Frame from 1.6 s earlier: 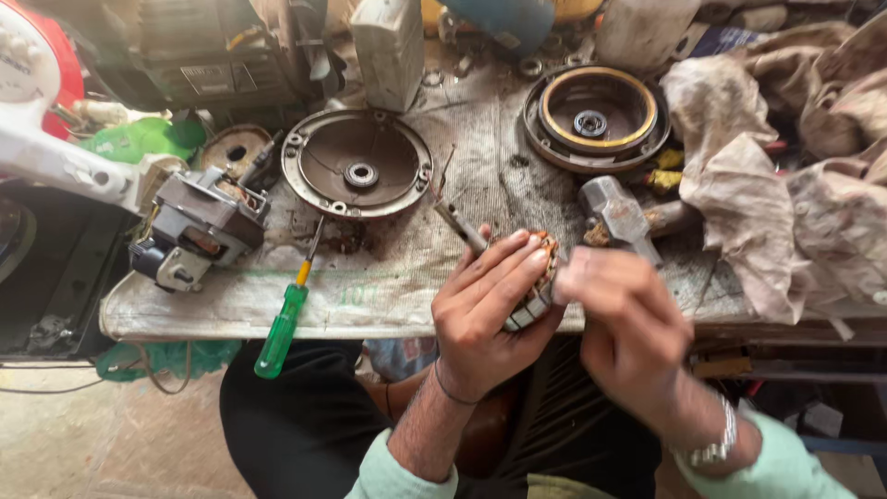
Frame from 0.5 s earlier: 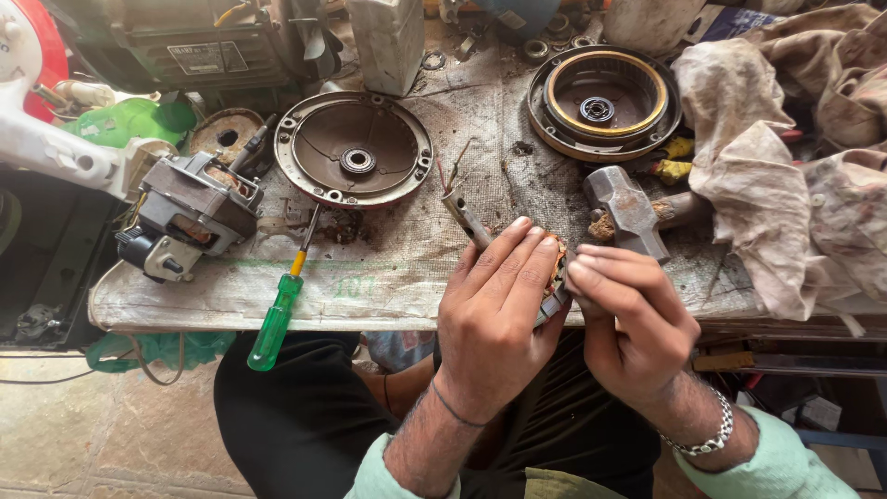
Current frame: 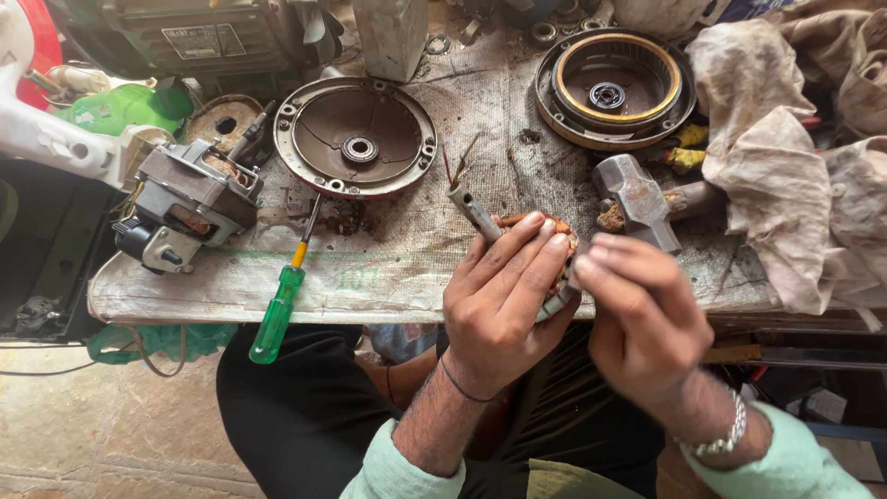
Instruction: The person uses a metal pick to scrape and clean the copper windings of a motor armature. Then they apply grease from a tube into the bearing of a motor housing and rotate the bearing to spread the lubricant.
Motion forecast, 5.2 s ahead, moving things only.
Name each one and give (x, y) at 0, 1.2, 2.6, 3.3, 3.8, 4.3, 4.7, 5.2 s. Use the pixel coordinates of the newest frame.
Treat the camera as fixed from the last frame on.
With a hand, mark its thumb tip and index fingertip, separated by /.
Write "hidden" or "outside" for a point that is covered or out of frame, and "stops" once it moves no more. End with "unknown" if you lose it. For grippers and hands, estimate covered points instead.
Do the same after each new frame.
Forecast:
copper-wound motor armature with shaft: (538, 266) (537, 263) (533, 267) (517, 257) (516, 256) (529, 258) stops
small folded piece of sandpaper: (572, 279) (570, 280) (574, 265) (598, 251) (600, 253) (576, 277) (557, 292) (550, 297)
left hand: (568, 278)/(561, 234) (569, 271)/(560, 229) (558, 273)/(552, 231) (555, 263)/(527, 221) (556, 260)/(523, 218) (558, 263)/(538, 216) (552, 270)/(545, 215) (559, 277)/(546, 220)
right hand: (599, 271)/(589, 263) (608, 279)/(584, 268) (594, 264)/(579, 253) (600, 250)/(600, 239) (596, 253)/(600, 240) (570, 278)/(585, 267) (579, 285)/(564, 280) (567, 289)/(558, 286)

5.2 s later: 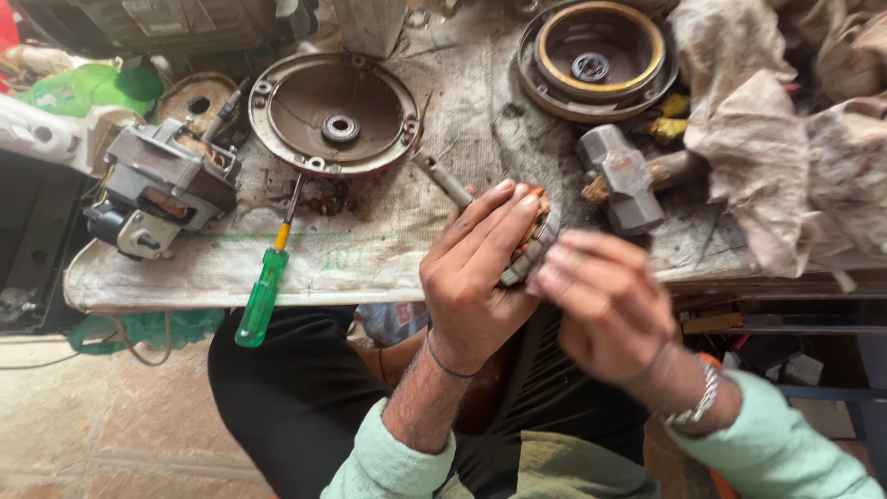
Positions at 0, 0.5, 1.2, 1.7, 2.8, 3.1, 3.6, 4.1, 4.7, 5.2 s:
small folded piece of sandpaper: (538, 273) (544, 269) (542, 266) (546, 256) (550, 241) (547, 250) (542, 255) (541, 261) (554, 240) (567, 225)
right hand: (555, 265)/(546, 262) (578, 273)/(552, 268) (576, 273)/(551, 265) (582, 255)/(557, 254) (571, 243)/(562, 239) (557, 250)/(554, 249) (552, 258)/(552, 252) (569, 262)/(550, 262) (581, 232)/(566, 236) (577, 217)/(571, 210)

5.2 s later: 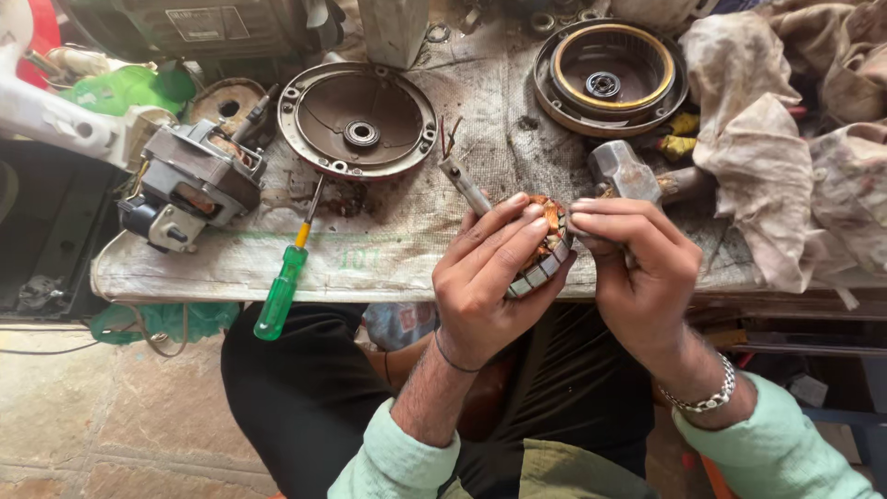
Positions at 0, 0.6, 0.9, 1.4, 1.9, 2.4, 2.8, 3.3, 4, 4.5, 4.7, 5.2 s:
copper-wound motor armature with shaft: (534, 245) (530, 250) (532, 248) (530, 248) (528, 250) (530, 252) (535, 249) (532, 248) (516, 240) (511, 239) (512, 238) (518, 242)
small folded piece of sandpaper: (577, 236) (561, 257) (568, 243) (570, 239) (566, 242) (563, 256) (558, 270) (586, 232) stops
left hand: (557, 255)/(542, 223) (561, 263)/(546, 223) (557, 262)/(545, 224) (556, 258)/(538, 225) (553, 260)/(533, 226) (557, 269)/(547, 226) (555, 268)/(547, 226) (565, 255)/(537, 213) (551, 251)/(517, 224) (549, 248)/(499, 224) (548, 248)/(507, 224) (555, 255)/(520, 234)
right hand: (586, 228)/(581, 221) (583, 250)/(572, 249) (587, 242)/(575, 246) (584, 232)/(576, 231) (578, 243)/(571, 237) (576, 259)/(565, 253) (575, 284)/(561, 274) (589, 229)/(595, 228) stops

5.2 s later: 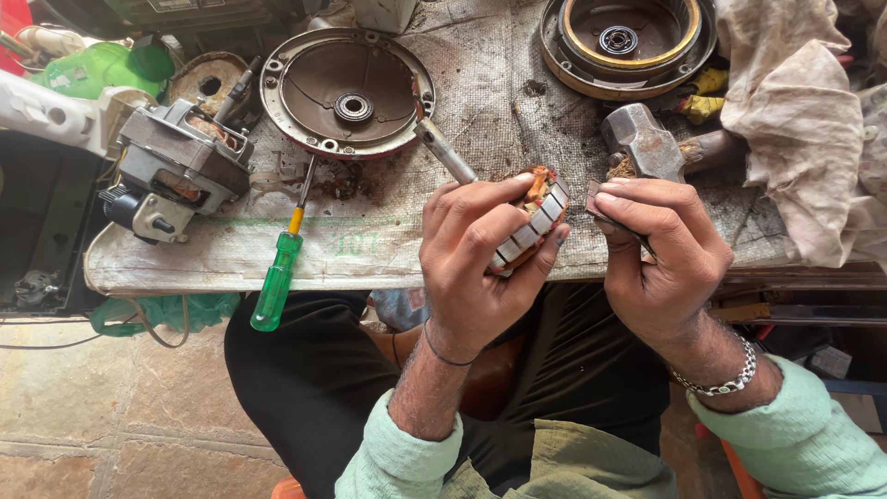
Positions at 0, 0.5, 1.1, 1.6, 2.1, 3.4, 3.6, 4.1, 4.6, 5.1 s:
copper-wound motor armature with shaft: (524, 219) (533, 230) (537, 230) (547, 231) (551, 229) (505, 215) (503, 214) (507, 233) (512, 226) (512, 222)
left hand: (563, 231)/(526, 211) (576, 246)/(522, 245) (581, 247)/(530, 239) (583, 243)/(558, 217) (588, 244)/(565, 218) (533, 227)/(500, 194) (531, 228)/(495, 190) (535, 252)/(488, 210) (537, 246)/(506, 226) (540, 241)/(505, 222)

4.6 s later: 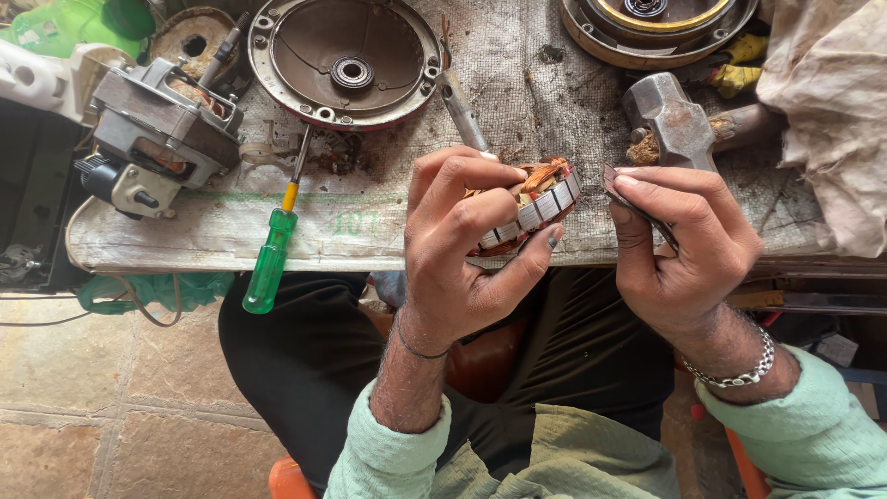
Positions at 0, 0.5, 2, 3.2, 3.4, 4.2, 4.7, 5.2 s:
copper-wound motor armature with shaft: (523, 207) (522, 202) (545, 201) (546, 205) (544, 200) (543, 207) (540, 209) (546, 217)
small folded piece of sandpaper: (618, 193) (619, 192) (608, 198) (597, 214) (588, 237) (580, 235) (596, 209) (597, 203)
left hand: (548, 228)/(517, 207) (552, 224)/(515, 203) (581, 222)/(555, 151) (583, 233)/(568, 175) (575, 232)/(567, 175) (585, 244)/(567, 179) (578, 233)/(561, 179) (581, 243)/(568, 192)
right hand: (609, 190)/(626, 187) (610, 191)/(627, 187) (604, 191)/(610, 175) (623, 210)/(604, 198) (602, 227)/(599, 219) (609, 237)/(593, 224) (612, 200)/(600, 194) (630, 198)/(607, 185)

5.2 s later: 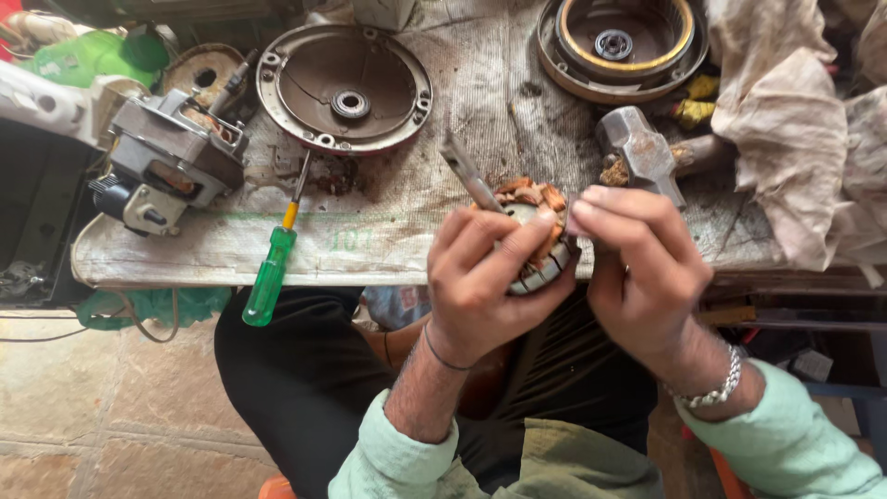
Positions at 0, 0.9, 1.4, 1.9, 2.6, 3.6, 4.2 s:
small folded piece of sandpaper: (575, 222) (558, 256) (561, 260) (557, 268) (565, 258) (559, 254) (545, 275)
left hand: (561, 259)/(548, 212) (560, 254)/(546, 198) (553, 258)/(545, 200) (565, 247)/(550, 192) (564, 242)/(557, 192) (571, 237)/(550, 189) (560, 238)/(546, 190)
right hand: (605, 217)/(583, 205) (579, 251)/(571, 239) (570, 247)/(563, 236) (559, 260)/(559, 251) (592, 255)/(579, 245) (587, 255)/(572, 238) (568, 265)/(555, 253)

